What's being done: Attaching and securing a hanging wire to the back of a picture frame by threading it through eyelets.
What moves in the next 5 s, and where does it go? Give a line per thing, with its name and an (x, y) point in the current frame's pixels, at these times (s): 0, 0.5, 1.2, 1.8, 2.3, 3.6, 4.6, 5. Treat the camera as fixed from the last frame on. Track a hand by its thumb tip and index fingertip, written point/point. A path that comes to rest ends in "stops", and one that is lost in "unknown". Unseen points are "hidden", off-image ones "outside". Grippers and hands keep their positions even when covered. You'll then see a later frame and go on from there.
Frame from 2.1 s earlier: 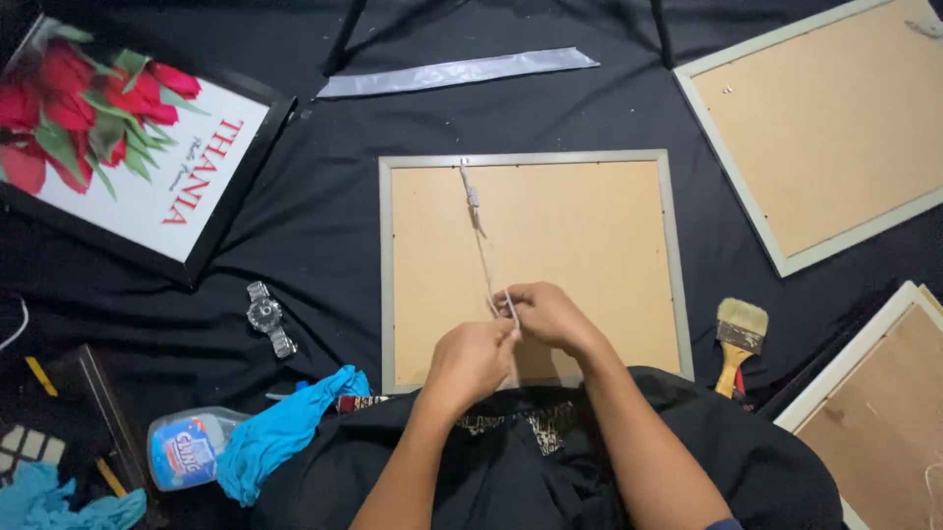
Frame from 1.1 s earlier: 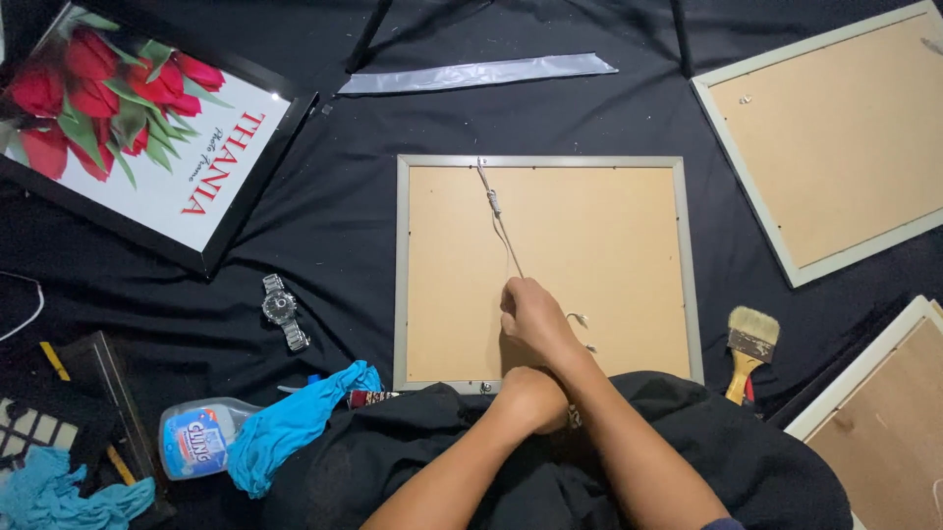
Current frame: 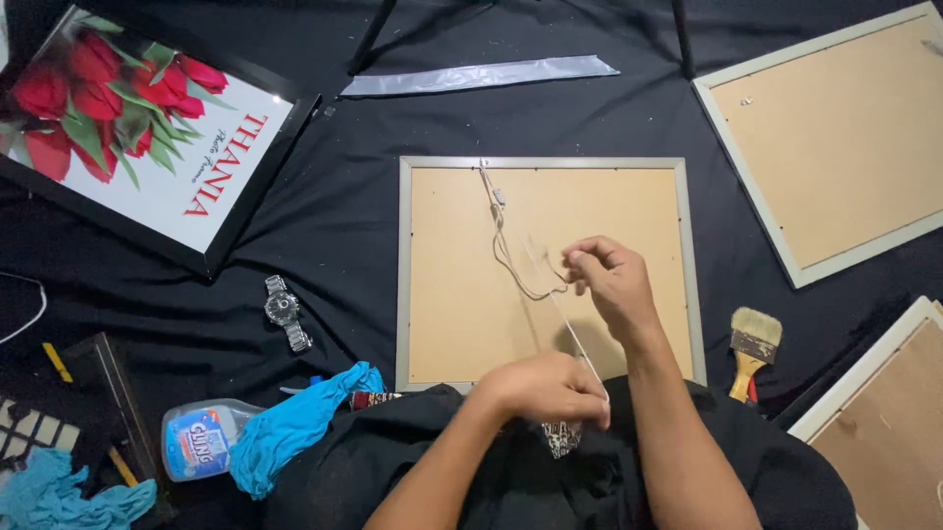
white hanging cord: (542, 290) (525, 252) (550, 274) (540, 248) (493, 233) (522, 227) (513, 220) (550, 270)
left hand: (606, 410)/(605, 426) (570, 421)/(559, 421) (596, 430)/(588, 441) (572, 394)/(551, 405) (492, 264)/(505, 261) (536, 337)/(522, 342) (531, 338)/(526, 335) (561, 346)/(564, 354)
right hand: (576, 255)/(567, 251) (522, 290)/(522, 290) (652, 246)/(634, 231) (557, 270)/(540, 275) (535, 301)/(522, 302) (521, 251)/(528, 219) (477, 253)/(470, 261) (643, 252)/(628, 245)

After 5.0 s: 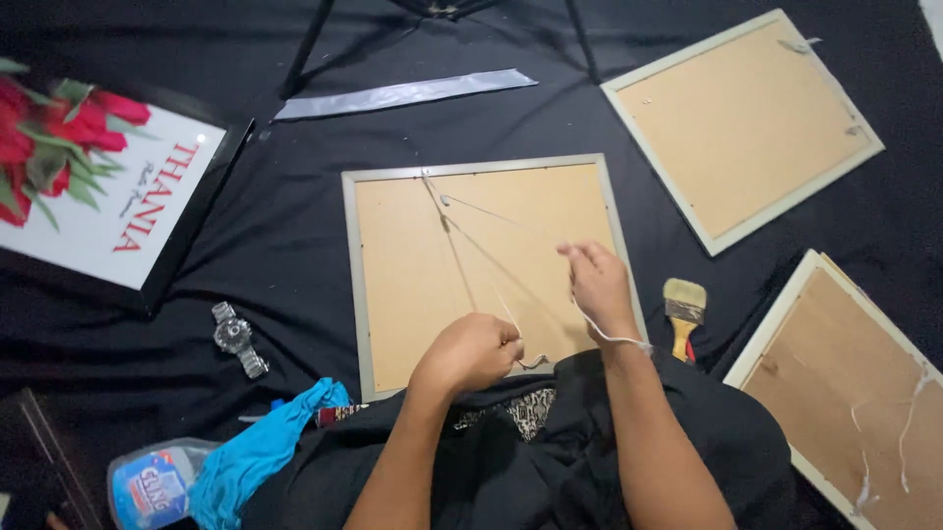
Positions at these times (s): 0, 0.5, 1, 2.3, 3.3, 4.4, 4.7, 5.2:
white hanging cord: (494, 280) (462, 284) (453, 280) (431, 252) (490, 248) (452, 251) (457, 257) (430, 282)
left hand: (513, 347)/(516, 356) (532, 367)/(534, 378) (461, 290)/(439, 291) (446, 266)/(450, 268) (500, 288)/(502, 300) (447, 252)/(454, 250) (359, 246)/(365, 247) (537, 334)/(559, 289)
right hand: (572, 254)/(559, 250) (485, 269)/(475, 278) (480, 278)/(471, 279) (458, 323)/(449, 328) (492, 280)/(490, 268) (473, 263)/(461, 271) (460, 266)/(450, 270) (441, 309)/(438, 312)

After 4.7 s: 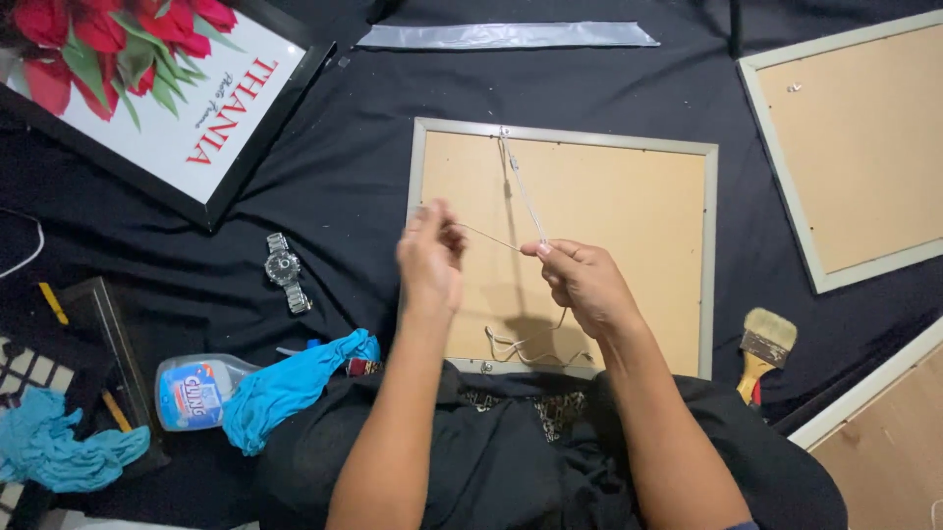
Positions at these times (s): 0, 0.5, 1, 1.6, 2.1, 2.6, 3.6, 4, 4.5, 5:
white hanging cord: (539, 236) (503, 259) (511, 221) (524, 253) (519, 259) (510, 264) (497, 210) (511, 206) (528, 215) (519, 201)
left hand: (433, 203)/(440, 205) (619, 351)/(658, 304) (512, 235)/(511, 226) (528, 275)/(544, 241) (459, 234)/(454, 238) (404, 194)/(393, 188) (501, 235)/(511, 234) (506, 233)/(513, 234) (505, 238)/(516, 243) (511, 249)/(521, 253)
right hand: (541, 247)/(528, 248) (508, 286)/(503, 288) (537, 275)/(521, 277) (540, 287)/(524, 287) (535, 288)/(519, 288) (523, 300)/(523, 316) (512, 319)/(501, 315) (533, 173)/(535, 163) (520, 145)/(532, 144) (524, 207)/(532, 206)

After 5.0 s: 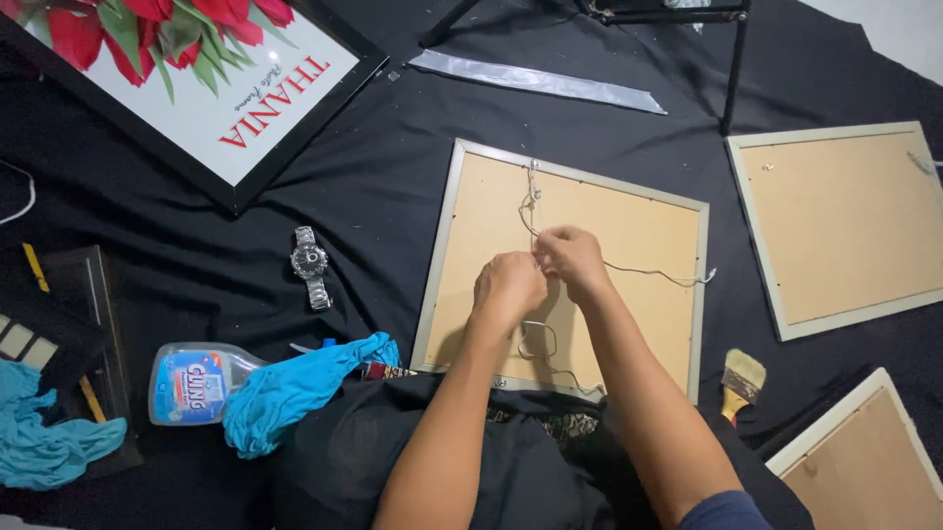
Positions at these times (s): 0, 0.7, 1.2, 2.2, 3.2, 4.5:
white hanging cord: (533, 236) (540, 245) (549, 256) (550, 270) (549, 271) (597, 250)
left hand: (528, 277)/(531, 283) (537, 281)/(539, 286) (563, 307)/(562, 330) (558, 324)/(559, 338) (568, 325)/(567, 334) (622, 383)/(616, 381)
right hand: (535, 241)/(538, 243) (628, 187)/(633, 184) (596, 262)/(590, 267) (508, 210)/(530, 186) (515, 233)/(525, 217) (524, 231)/(545, 193)

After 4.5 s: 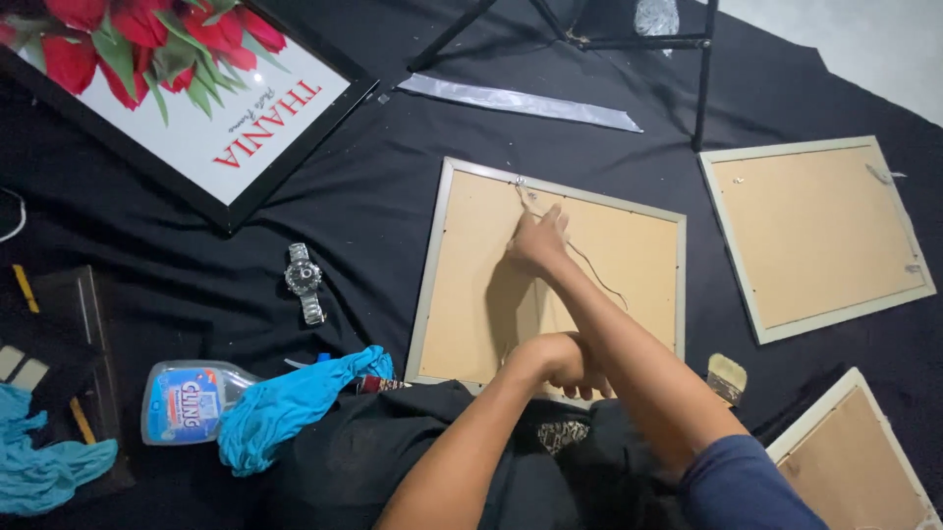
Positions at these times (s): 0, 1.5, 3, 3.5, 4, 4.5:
white hanging cord: (578, 265) (568, 269) (603, 318) (585, 317) (529, 332) (562, 316)
left hand: (605, 391)/(599, 391) (607, 403)/(607, 401) (654, 434)/(658, 445) (606, 459)/(584, 464) (523, 317)/(524, 317) (652, 427)/(646, 417)
right hand: (508, 248)/(527, 212) (498, 258)/(502, 267) (653, 344)/(642, 325) (606, 340)/(585, 338) (572, 357)/(557, 351) (526, 407)/(516, 392)

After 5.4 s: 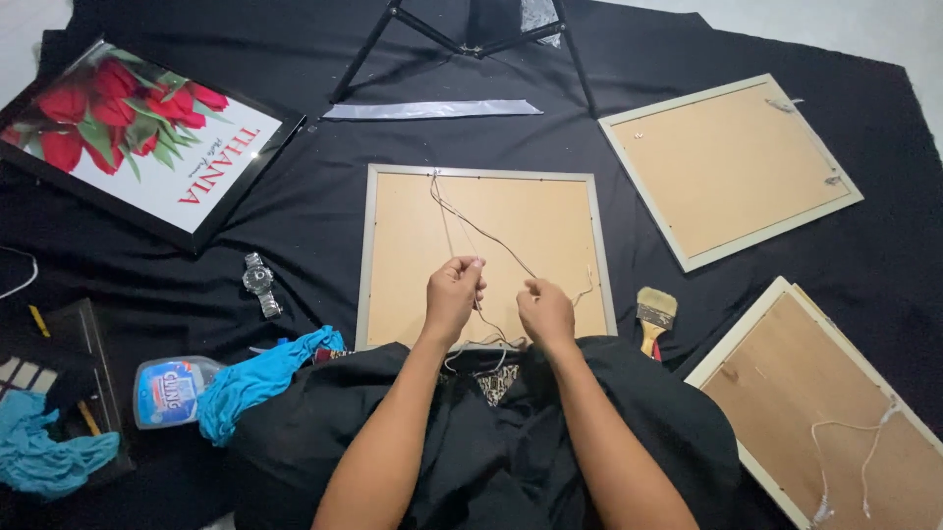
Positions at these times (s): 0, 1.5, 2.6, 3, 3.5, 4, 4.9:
white hanging cord: (471, 258) (480, 268) (458, 257) (449, 252) (452, 258) (458, 259) (454, 244)
left hand: (477, 264)/(483, 266) (494, 296)/(494, 296) (450, 253)/(451, 253) (462, 257)/(467, 259) (476, 264)/(481, 265) (481, 283)/(479, 285) (520, 279)/(525, 275)
right hand: (525, 296)/(527, 285) (494, 277)/(488, 284) (475, 308)/(469, 316) (519, 280)/(528, 268) (467, 308)/(464, 308) (477, 274)/(478, 295) (472, 295)/(460, 279)

